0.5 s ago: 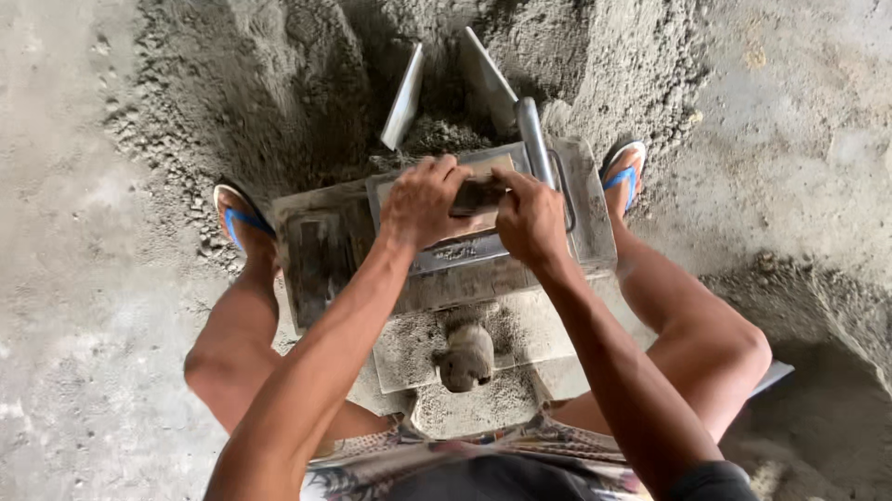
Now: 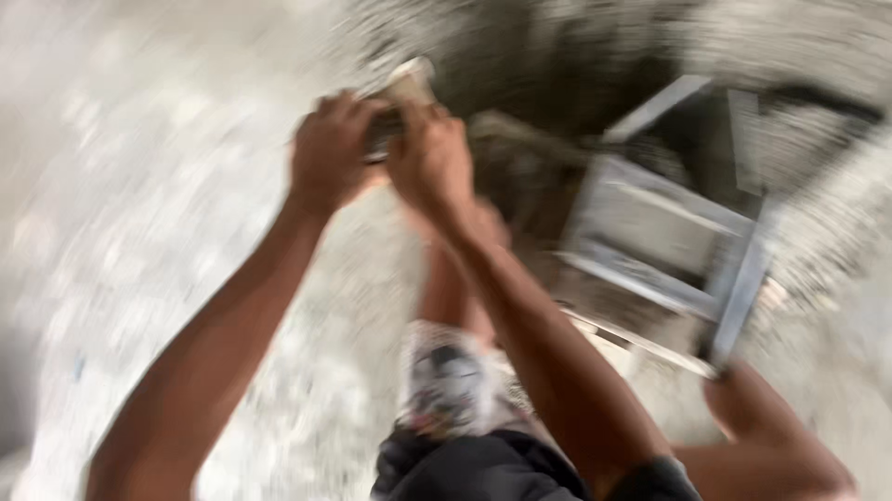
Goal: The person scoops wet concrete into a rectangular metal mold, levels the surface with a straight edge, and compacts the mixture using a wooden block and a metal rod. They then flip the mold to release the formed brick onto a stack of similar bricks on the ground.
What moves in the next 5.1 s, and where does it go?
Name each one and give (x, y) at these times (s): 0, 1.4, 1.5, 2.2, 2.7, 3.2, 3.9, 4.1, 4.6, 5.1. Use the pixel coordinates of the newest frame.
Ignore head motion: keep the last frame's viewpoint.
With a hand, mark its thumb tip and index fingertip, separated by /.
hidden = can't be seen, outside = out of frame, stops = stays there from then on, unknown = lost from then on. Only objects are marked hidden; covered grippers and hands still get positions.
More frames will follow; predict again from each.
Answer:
wooden block with handle: (396, 117) (374, 269) stops
flat rectangular metal trowel: outside outside outside outside outside outside (715, 296) (820, 349) (653, 248) (752, 288)
left hand: (392, 172)/(392, 120) (710, 307)/(733, 258) (763, 312)/(786, 264) outside outside outside (673, 232)/(684, 206) (661, 230)/(675, 203) (634, 198)/(646, 170) (666, 230)/(676, 196)
right hand: (409, 153)/(410, 115) (739, 317)/(752, 274) (826, 400)/(839, 382) outside outside outside (709, 330)/(717, 330) (762, 336)/(771, 337) (656, 258)/(709, 231) (760, 294)/(810, 269)

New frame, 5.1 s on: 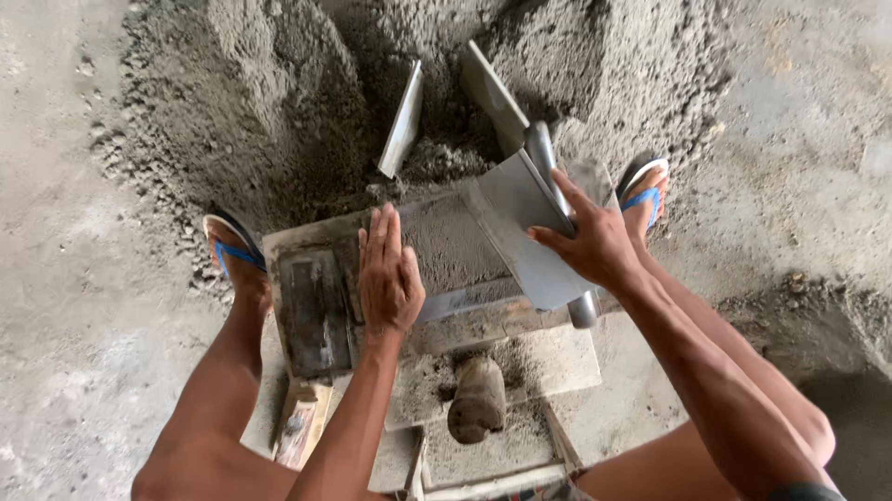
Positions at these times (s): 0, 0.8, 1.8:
flat rectangular metal trowel: (530, 230) (527, 235) outside
left hand: (409, 255)/(399, 217) (374, 264)/(373, 223) (868, 307)/(879, 277)
right hand: (540, 230)/(563, 173) (520, 242)/(558, 224) outside

